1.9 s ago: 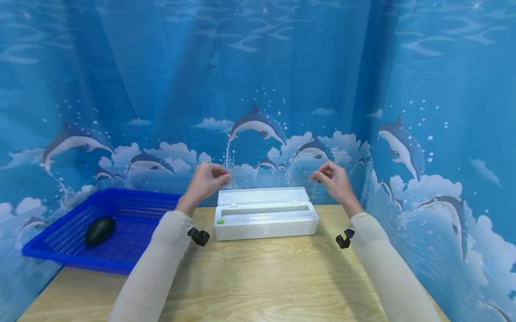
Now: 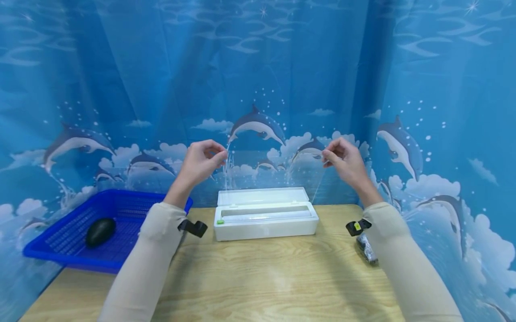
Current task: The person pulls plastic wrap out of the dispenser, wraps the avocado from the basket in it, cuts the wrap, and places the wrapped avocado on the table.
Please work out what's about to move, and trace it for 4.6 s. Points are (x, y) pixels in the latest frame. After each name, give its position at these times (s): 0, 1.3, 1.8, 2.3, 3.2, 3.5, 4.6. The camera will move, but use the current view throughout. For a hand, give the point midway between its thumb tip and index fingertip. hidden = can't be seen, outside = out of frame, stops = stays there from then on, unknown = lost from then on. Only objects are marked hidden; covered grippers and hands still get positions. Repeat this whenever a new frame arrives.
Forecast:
clear plastic wrap sheet: (272, 182) (275, 202) (275, 226) (276, 251) (276, 268) (276, 271) (275, 274)
left hand: (226, 153) (232, 193) (229, 229) (233, 283) (232, 321) outside (210, 262)
right hand: (325, 151) (331, 192) (331, 223) (328, 267) (332, 303) (331, 306) (319, 239)

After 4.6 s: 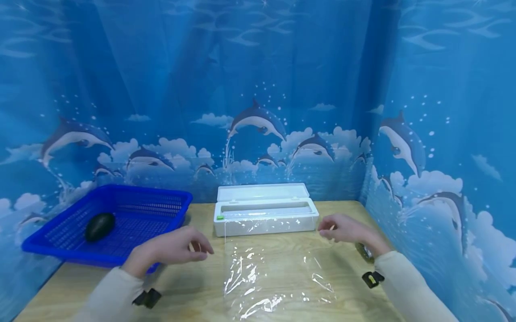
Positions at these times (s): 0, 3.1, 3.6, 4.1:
dark green avocado: (100, 227) (117, 207) (135, 191) (158, 193)
left hand: (209, 258) (122, 199) (143, 185) (167, 190)
right hand: (319, 235) (311, 207) stops

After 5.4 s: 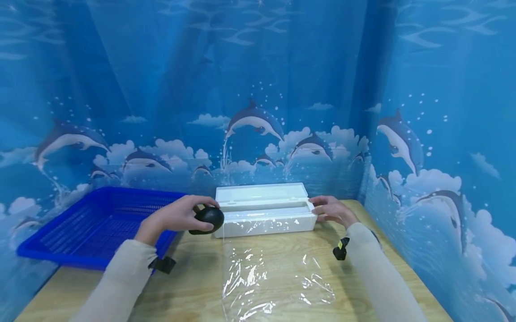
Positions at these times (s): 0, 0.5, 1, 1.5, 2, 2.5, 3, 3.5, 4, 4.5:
dark green avocado: (206, 220) (220, 232) (236, 240) (250, 247) (265, 249) (272, 252) stops
left hand: (216, 219) (228, 231) (245, 239) (260, 247) (274, 248) (281, 252) (282, 253) (282, 253) (278, 249) (263, 251)

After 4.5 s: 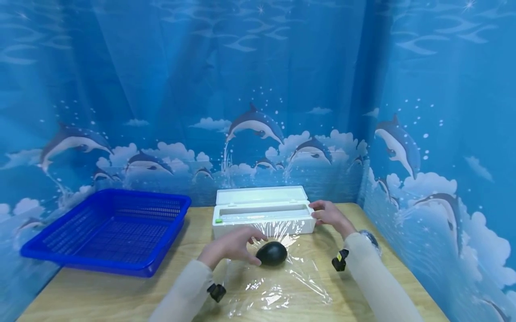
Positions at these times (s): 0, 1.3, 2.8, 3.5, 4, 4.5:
clear plastic wrap sheet: (276, 271) (276, 271) (274, 260) (272, 245) stops
left hand: (263, 253) (231, 291) (225, 280) (225, 249) (224, 241) (224, 240)
right hand: (310, 212) (328, 289) (327, 267) (319, 249) (315, 235) (311, 228)

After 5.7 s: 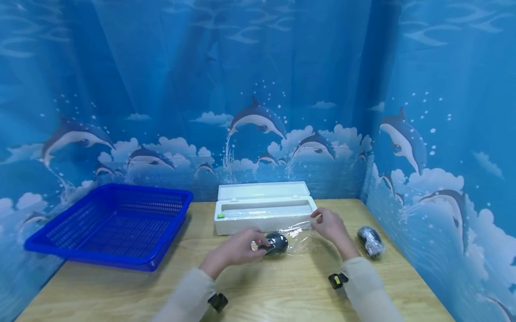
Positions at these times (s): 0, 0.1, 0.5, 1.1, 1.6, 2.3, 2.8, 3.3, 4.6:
left hand: (265, 248) (271, 250) (274, 243) stops
right hand: (312, 223) (312, 224) (312, 219) (275, 236) (272, 240) (274, 241) stops

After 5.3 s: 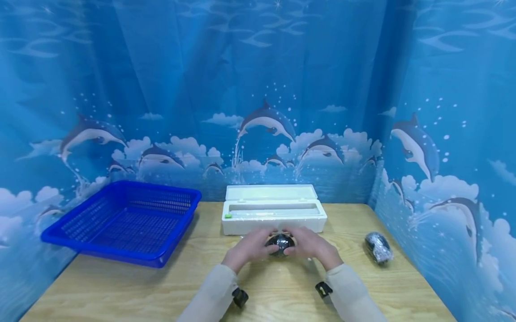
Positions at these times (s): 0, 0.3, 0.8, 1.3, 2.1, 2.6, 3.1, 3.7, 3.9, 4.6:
left hand: (278, 240) (278, 238) (278, 244) (269, 230) (237, 212) (234, 214) (235, 214) (232, 215) stops
right hand: (282, 242) (280, 241) (280, 248) (279, 245) (279, 244) (279, 242) (280, 241) (280, 239) (281, 240) (272, 232)

